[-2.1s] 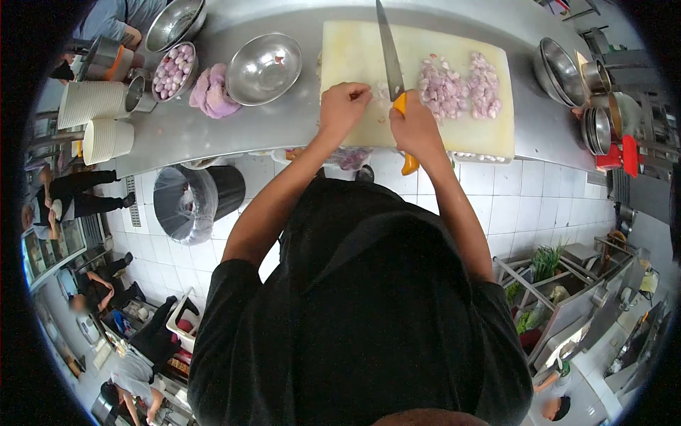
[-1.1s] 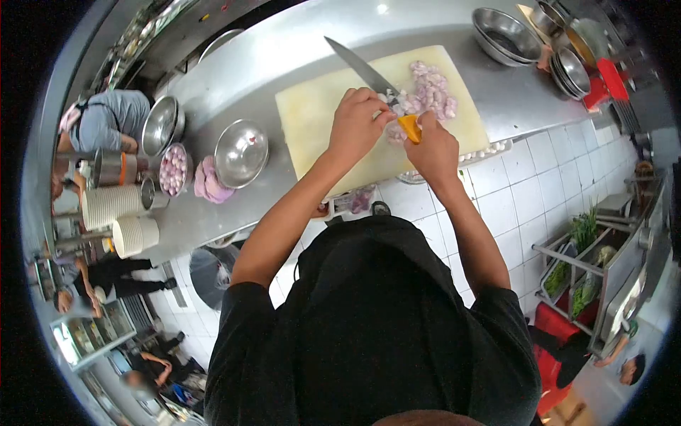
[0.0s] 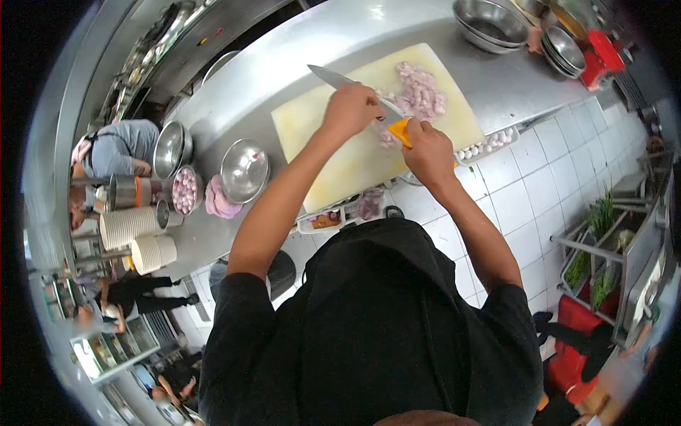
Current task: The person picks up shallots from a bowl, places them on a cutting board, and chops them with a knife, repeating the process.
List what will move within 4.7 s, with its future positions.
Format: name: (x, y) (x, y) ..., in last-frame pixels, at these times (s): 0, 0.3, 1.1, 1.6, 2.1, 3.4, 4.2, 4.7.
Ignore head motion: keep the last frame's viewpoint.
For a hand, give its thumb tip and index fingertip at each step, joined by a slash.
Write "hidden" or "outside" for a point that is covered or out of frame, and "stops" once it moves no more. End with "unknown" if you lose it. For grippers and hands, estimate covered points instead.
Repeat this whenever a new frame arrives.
chef's knife with orange handle: (383, 110) (361, 121) (329, 136) stops
empty steel bowl: (245, 170) (245, 170) (243, 173) (225, 197) (226, 198) (294, 153) (504, 126) (567, 39)
steel bowl of peeled shallots: (186, 191) (186, 191) (186, 191) (186, 191) (186, 191) (186, 191) (228, 151) (239, 162)
pile of chopped shallots: (415, 98) (421, 96) (400, 103) stops
left hand: (381, 114)/(374, 109) (393, 96)/(389, 100) (236, 198)/(233, 200) (214, 224)/(210, 223) (196, 224)/(187, 220) (180, 240)/(182, 240) (219, 175)/(215, 171) (224, 194)/(218, 188)
right hand: (407, 142)/(412, 130) (382, 156)/(389, 144) (327, 170)/(340, 164) (316, 161)/(333, 149) (235, 186)/(244, 179) (287, 174)/(294, 156) (498, 157)/(494, 156) (567, 39)/(561, 44)

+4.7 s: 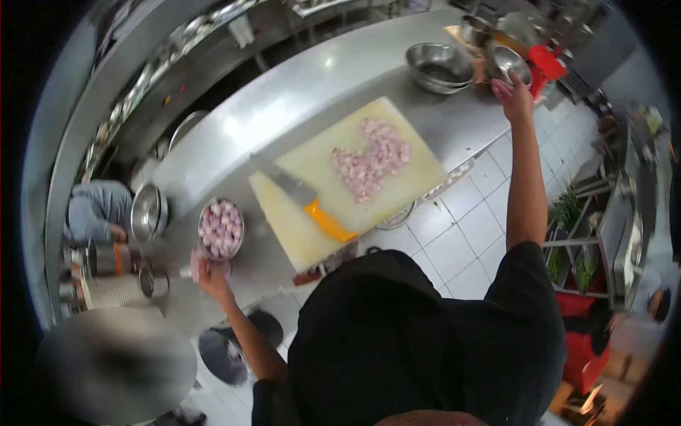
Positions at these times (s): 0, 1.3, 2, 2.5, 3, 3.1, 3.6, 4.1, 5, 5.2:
chef's knife with orange handle: (305, 199) (354, 206) (380, 181) (371, 185) (313, 213) (311, 214) (305, 214) (301, 208) (316, 203) (317, 203)
empty steel bowl: (510, 67) (498, 77) stops
pile of chopped shallots: (370, 160) (372, 157) (382, 145) (376, 150) stops
pale peeled shallot: hidden hidden (206, 229) (266, 219) (292, 216) (291, 216) (293, 214) (291, 214) (302, 209) (303, 207)
left hand: (211, 262)/(203, 256) (211, 235)/(203, 229) (211, 230)/(202, 223) (274, 215)/(267, 206) (290, 218)/(288, 214) (290, 217)/(288, 213) (291, 217)/(289, 213) (290, 218)/(289, 214) (302, 216)/(299, 206) (305, 217)/(302, 204)
right hand: (510, 69)/(505, 74) (361, 227)/(364, 212) (386, 197)/(389, 182) (377, 202)/(379, 188) (319, 231)/(322, 216) (316, 232)/(319, 217) (310, 233)/(315, 223) (305, 227)/(309, 215) (323, 223)/(326, 209) (323, 222)/(327, 207)

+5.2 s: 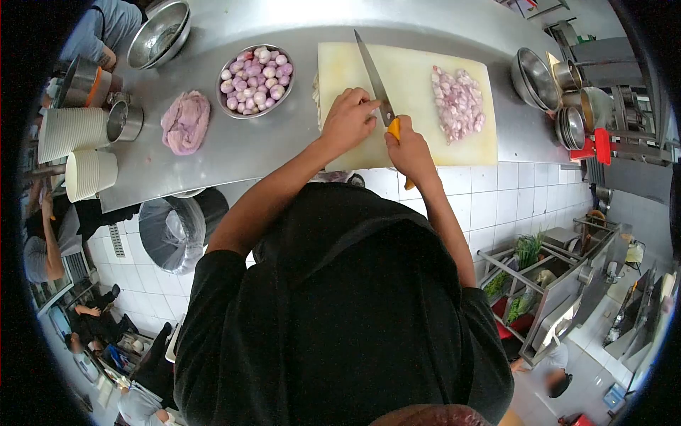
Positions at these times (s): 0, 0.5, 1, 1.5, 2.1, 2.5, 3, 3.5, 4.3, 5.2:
chef's knife with orange handle: (387, 112) (387, 117) (384, 112) (390, 119) (387, 118) (383, 117) (378, 106) (383, 116) (383, 131) (381, 130)
left hand: (372, 118)/(377, 104) (371, 110)/(369, 105) (369, 110)/(368, 106) (369, 110)/(369, 107) (368, 110)/(367, 107) (369, 110)/(368, 107) (370, 112)/(372, 103) (368, 113)/(366, 109) stops
right hand: (389, 135)/(399, 123) (387, 139)/(398, 133) (384, 136)/(396, 129) (391, 140)/(401, 135) (387, 140)/(396, 134) (385, 138)/(394, 133) (377, 133)/(387, 124) (383, 139)/(392, 135) (383, 156)/(392, 151) (384, 155)/(392, 150)

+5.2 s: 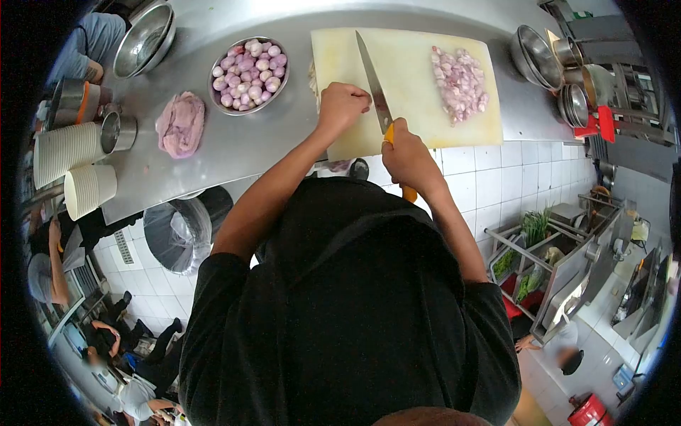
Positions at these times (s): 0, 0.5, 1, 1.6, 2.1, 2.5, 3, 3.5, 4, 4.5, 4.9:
chef's knife with orange handle: (384, 116) (384, 114) (378, 110) (374, 105) (428, 93) (398, 103) (400, 105) (398, 114) (397, 129) (377, 108) (380, 107)
pale peeled shallot: (370, 101) (371, 103) (372, 103) (394, 95) (413, 89) (427, 84) stops
purple peeled shallot: hidden hidden hidden hidden hidden hidden (308, 64) (373, 110) stops
left hand: (366, 101)/(367, 100) (367, 99)/(367, 100) (365, 100)/(367, 99) (343, 114)/(344, 106) (240, 99)/(230, 87) (241, 75)/(247, 58) (308, 71)/(308, 58) (371, 123)/(373, 117) (368, 112)/(365, 106) stops
right hand: (389, 141)/(396, 136) (389, 136)/(397, 134) (382, 132)/(389, 127) (377, 129)/(385, 119) (424, 111)/(430, 109) (395, 123)/(405, 118) (396, 125)/(408, 120) (397, 134)/(407, 128) (396, 148)/(408, 143) (381, 133)/(391, 126) (383, 130)/(392, 121)

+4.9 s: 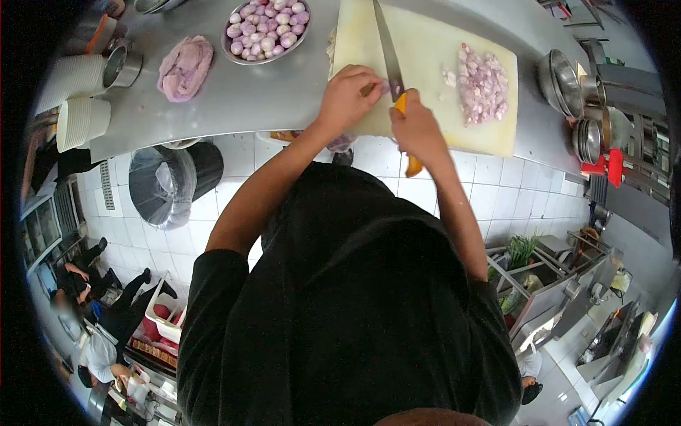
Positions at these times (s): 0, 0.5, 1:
chef's knife with orange handle: (397, 86) (391, 85) (414, 91)
purple peeled shallot: (384, 86) (384, 86) (400, 86)
left hand: (379, 87)/(378, 82) (379, 88)/(379, 83) (395, 93)/(398, 83)
right hand: (395, 111)/(406, 104) (389, 113)/(402, 108) (409, 115)/(419, 111)

